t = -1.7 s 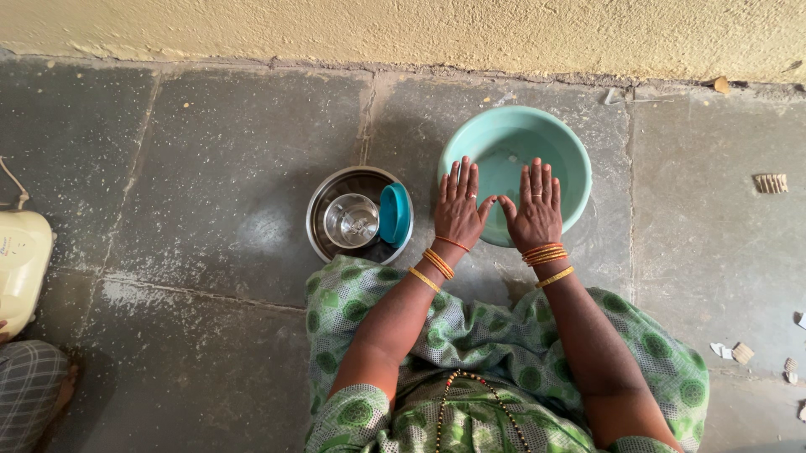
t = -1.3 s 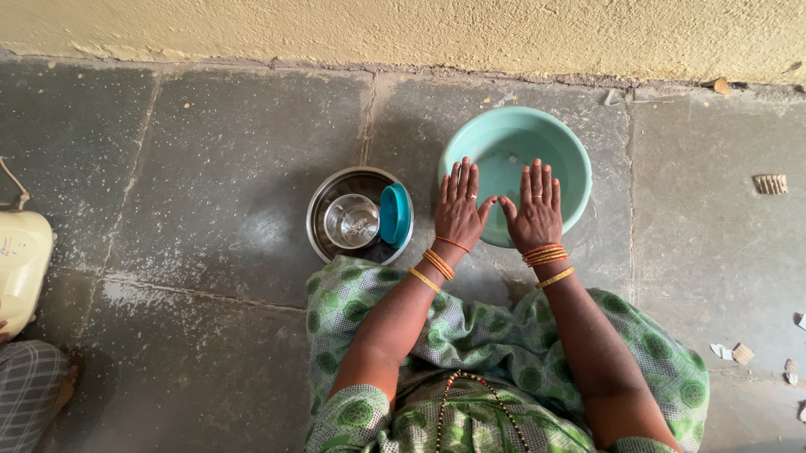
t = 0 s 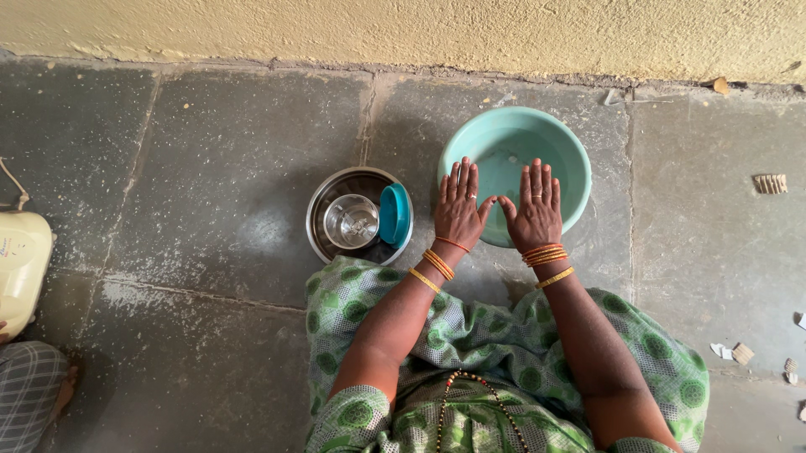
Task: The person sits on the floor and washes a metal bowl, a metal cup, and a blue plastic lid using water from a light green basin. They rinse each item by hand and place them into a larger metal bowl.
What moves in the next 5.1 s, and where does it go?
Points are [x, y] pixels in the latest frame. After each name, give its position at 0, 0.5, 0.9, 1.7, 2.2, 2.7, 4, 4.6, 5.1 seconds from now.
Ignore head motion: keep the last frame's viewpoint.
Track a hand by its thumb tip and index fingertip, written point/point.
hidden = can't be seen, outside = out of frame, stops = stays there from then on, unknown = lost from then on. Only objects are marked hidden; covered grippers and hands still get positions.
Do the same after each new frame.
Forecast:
light green plastic basin: [515, 174] [515, 174] [515, 174] [515, 174] [515, 174] [515, 174] [515, 174] [515, 174] [536, 180]
wide steel bowl: [360, 218] [360, 218] [360, 218] [360, 218] [360, 218] [360, 218] [364, 220] [361, 218] [362, 238]

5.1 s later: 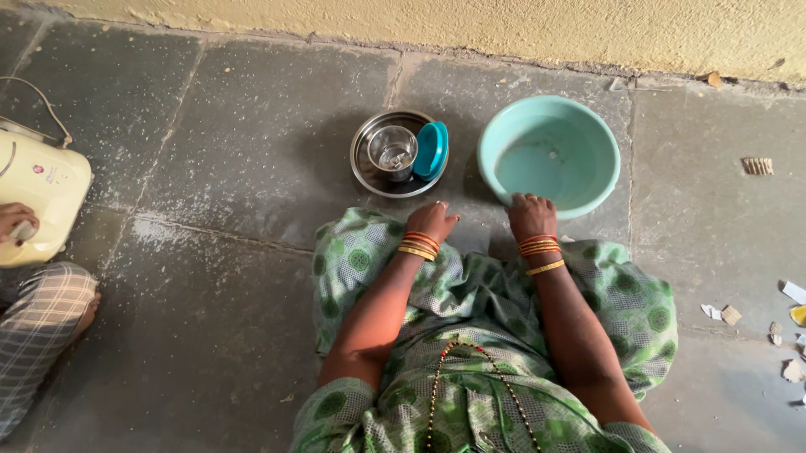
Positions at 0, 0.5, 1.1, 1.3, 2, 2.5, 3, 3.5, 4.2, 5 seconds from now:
light green plastic basin: [549, 157] [519, 181] [496, 167] [501, 191] [509, 191] [478, 157] [555, 136] [507, 163] [470, 158] [563, 125]
left hand: [459, 214]/[447, 204] [439, 179]/[450, 183] [424, 170]/[440, 176] [461, 187]/[442, 208] [431, 179]/[440, 187] [394, 174]/[418, 162] [429, 173]/[447, 165] [448, 199]/[445, 192] [405, 172]/[397, 148] [439, 166]/[426, 153]
right hand: [511, 207]/[517, 201] [605, 181]/[596, 178] [467, 224]/[484, 181] [507, 180]/[534, 151] [572, 164]/[556, 164] [555, 179]/[534, 180] [569, 188]/[576, 179] [462, 241]/[463, 210] [482, 225]/[480, 218] [544, 178]/[537, 178]

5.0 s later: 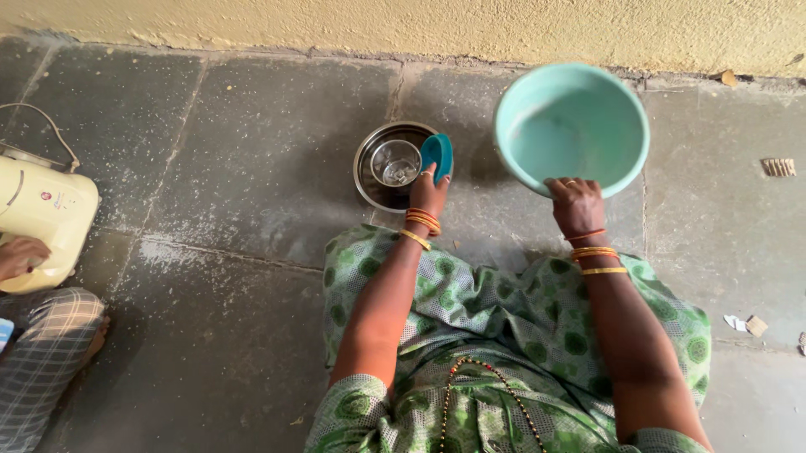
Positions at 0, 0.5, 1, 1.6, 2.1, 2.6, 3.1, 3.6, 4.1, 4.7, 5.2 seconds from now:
light green plastic basin: [572, 131] [567, 156] stops
steel cup with dark base: [395, 164] [395, 164] [395, 164] [395, 164] [395, 164] [395, 164] [395, 164] [396, 160] [402, 151] [470, 207] [476, 220]
blue plastic lid: [437, 157] [437, 160] [435, 141] [500, 214] [481, 207] [470, 196] [549, 160] [543, 182] [549, 175] stops
left hand: [448, 175]/[434, 163] [452, 183]/[434, 168] [445, 169]/[437, 163] [467, 217]/[473, 208] [447, 200]/[446, 183] [439, 198]/[441, 184] [420, 172]/[402, 162] [411, 180]/[409, 181] [411, 164]/[410, 171] [457, 193]/[459, 208] [444, 186]/[461, 187]
right hand: [554, 184]/[547, 184] [555, 212]/[549, 211] [569, 180]/[573, 176] [507, 199]/[511, 174] [484, 247]/[480, 224] [503, 220]/[504, 190] [552, 193]/[564, 178] [558, 197]/[558, 184] [602, 159]/[600, 154] [458, 240]/[475, 192] [500, 207]/[503, 198]

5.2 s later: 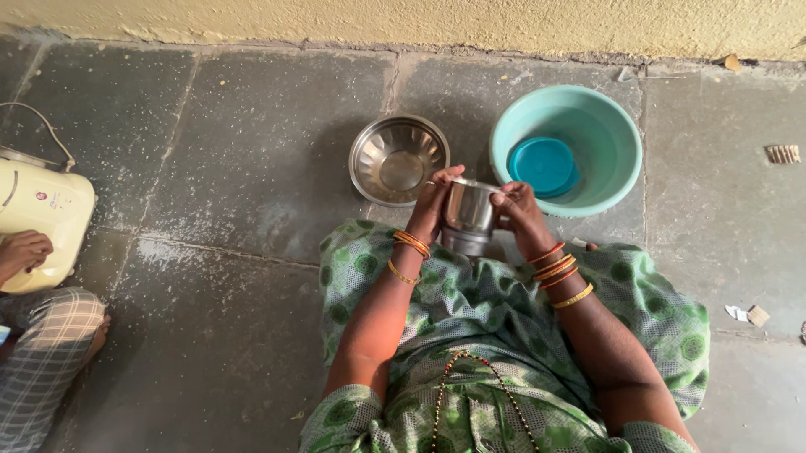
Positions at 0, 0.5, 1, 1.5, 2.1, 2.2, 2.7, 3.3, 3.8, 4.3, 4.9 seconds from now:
wide steel bowl: [399, 160] [399, 160] [399, 160] [399, 160] [399, 160] [399, 160] [399, 160] [399, 160] [399, 160] [397, 158] [437, 176]
steel cup with dark base: [469, 215] [481, 175] [452, 185] [475, 187] [480, 193] [483, 192] [458, 183] [508, 158] [569, 152] [584, 157] [584, 158]
left hand: [441, 177]/[458, 177] [426, 171]/[446, 177] [409, 168]/[427, 161] [439, 173]/[451, 174] [445, 174]/[454, 183] [444, 175]/[455, 181] [414, 168]/[437, 169] [437, 169]/[457, 180] [431, 192]/[427, 187] [421, 191]/[422, 195] [396, 174]/[397, 195]
right hand: [498, 197]/[502, 188] [479, 215]/[495, 197] [583, 156]/[590, 142] [469, 219]/[467, 210] [469, 216]/[463, 202] [466, 222]/[464, 205] [586, 157]/[571, 148] [522, 177]/[517, 179] [551, 171]/[554, 175] [558, 172]/[569, 162] [428, 259]/[417, 232]

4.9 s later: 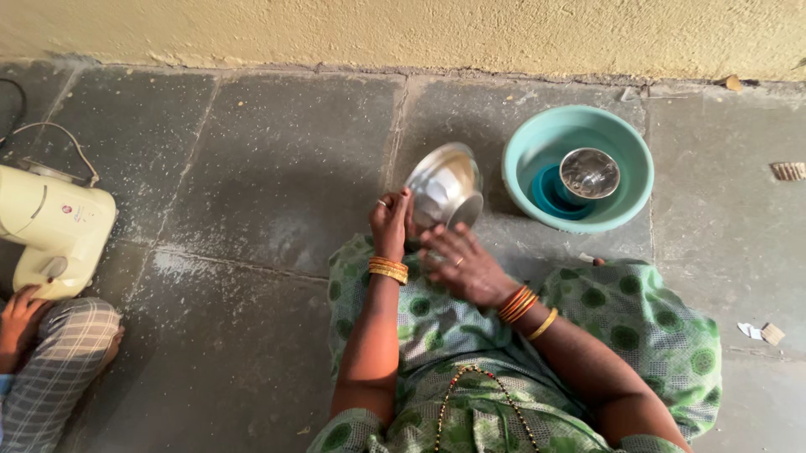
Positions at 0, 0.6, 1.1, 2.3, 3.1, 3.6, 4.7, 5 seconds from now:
wide steel bowl: [442, 191] [453, 185] [473, 179] [448, 190] [464, 194] [450, 192] [425, 164] [422, 162]
left hand: [405, 191]/[405, 211] [387, 192]/[402, 186] [401, 189]/[416, 180] [412, 205]/[400, 167] [424, 203]/[410, 175] [385, 184]/[401, 169] [455, 190]/[448, 184] [439, 181]/[435, 184]
right hand: [434, 273]/[424, 246] [511, 200]/[521, 176] [509, 214]/[501, 202] [468, 242]/[456, 225] [449, 218]/[465, 177] [466, 230]/[462, 223] [536, 228]/[546, 217] [540, 236]/[550, 225]

